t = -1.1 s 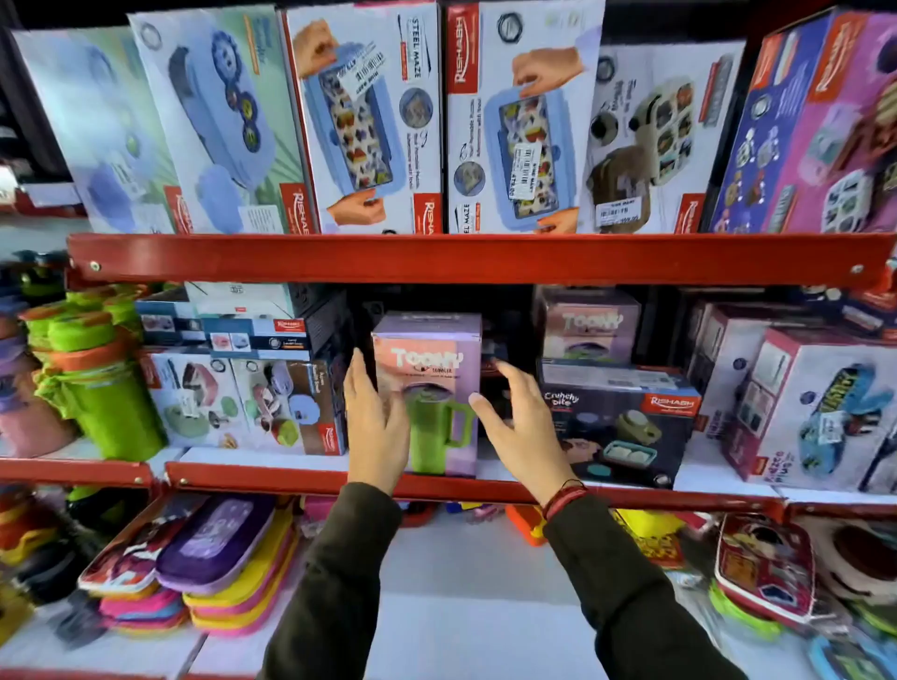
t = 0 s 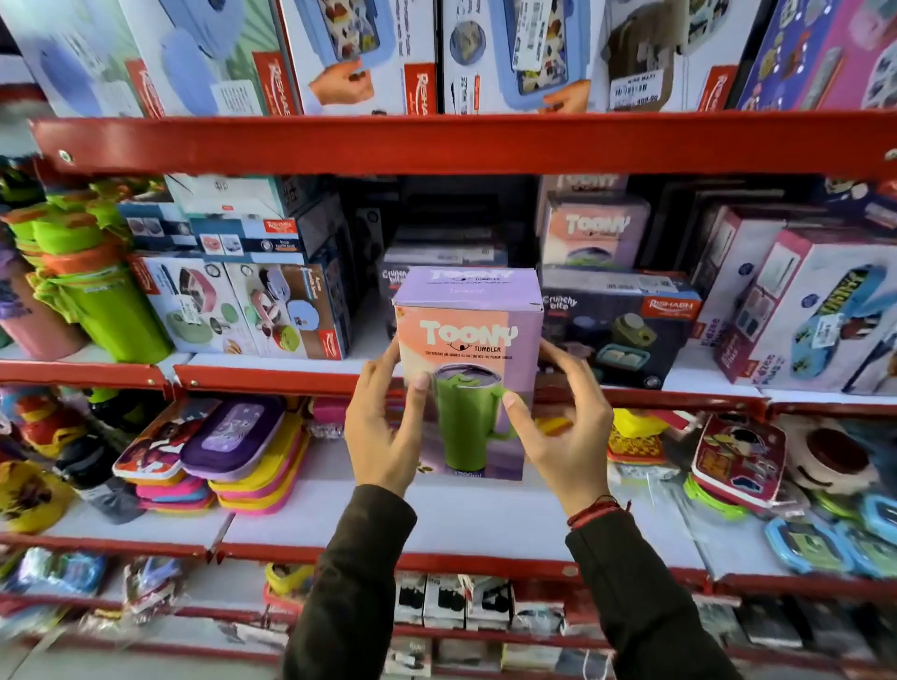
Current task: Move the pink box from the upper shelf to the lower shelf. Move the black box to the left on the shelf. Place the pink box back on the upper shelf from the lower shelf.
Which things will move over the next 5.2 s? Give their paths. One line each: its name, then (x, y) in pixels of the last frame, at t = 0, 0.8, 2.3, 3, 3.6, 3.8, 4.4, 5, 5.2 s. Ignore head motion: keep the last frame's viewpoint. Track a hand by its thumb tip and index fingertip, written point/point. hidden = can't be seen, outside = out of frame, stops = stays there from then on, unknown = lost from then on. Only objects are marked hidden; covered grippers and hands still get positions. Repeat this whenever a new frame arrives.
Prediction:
pink Toony tumbler box: (468, 373) (504, 484) (503, 485) (503, 485) (503, 485) (503, 485) (503, 485) (509, 490) (527, 480)
black Crunchy Bite box: (617, 327) (617, 327) (611, 304) (549, 298) (428, 320) stops
left hand: (418, 373)/(403, 341) (469, 504)/(459, 474) (535, 313)/(511, 274) (466, 303)/(450, 268) (375, 351)/(358, 319) (377, 348)/(364, 318) (399, 423)/(411, 405) (471, 496)/(469, 460) (488, 477)/(481, 446)
right hand: (512, 394)/(541, 346) (540, 510)/(550, 480) (674, 332)/(693, 308) (623, 322)/(641, 291) (492, 348)/(502, 321) (492, 351)/(504, 325) (566, 411)/(555, 408) (538, 509)/(550, 479) (558, 499)/(576, 468)

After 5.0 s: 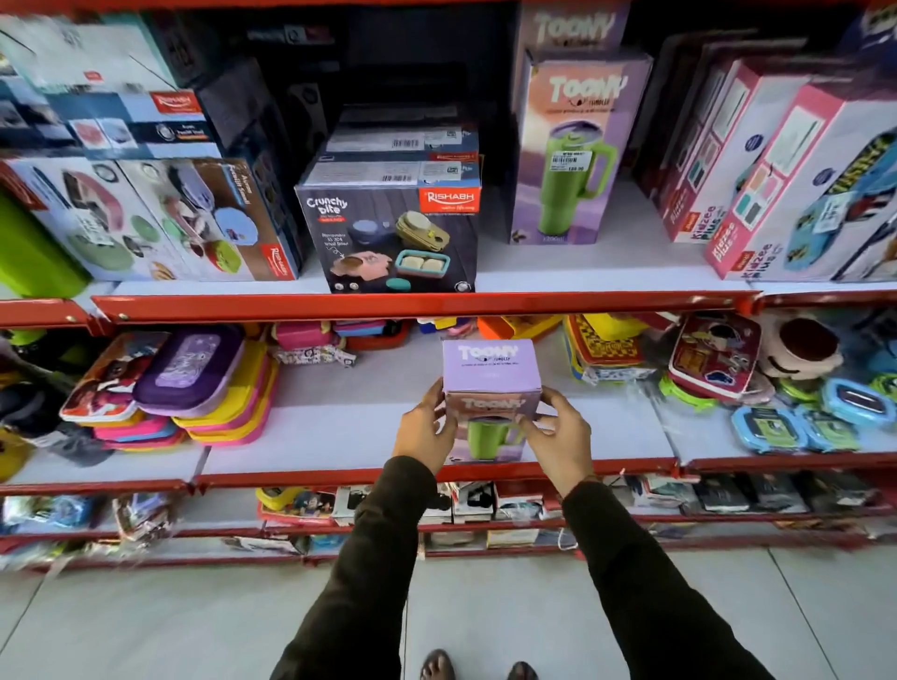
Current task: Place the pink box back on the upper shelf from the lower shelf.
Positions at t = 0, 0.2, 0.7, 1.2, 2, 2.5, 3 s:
pink Toony tumbler box: (489, 402) (507, 393) (552, 289) (578, 241) (600, 185) (597, 187) (620, 169)
left hand: (451, 413)/(447, 377) (467, 395)/(458, 363) (482, 251)/(459, 211) (498, 211)/(475, 152) (545, 188)/(537, 144) (547, 191)/(536, 147) (587, 109)/(585, 51)
right hand: (519, 419)/(530, 389) (540, 410)/(558, 378) (641, 281)/(671, 234) (664, 225)/(707, 170) (637, 212)/(663, 156) (633, 209)/(659, 158) (691, 98)/(738, 26)

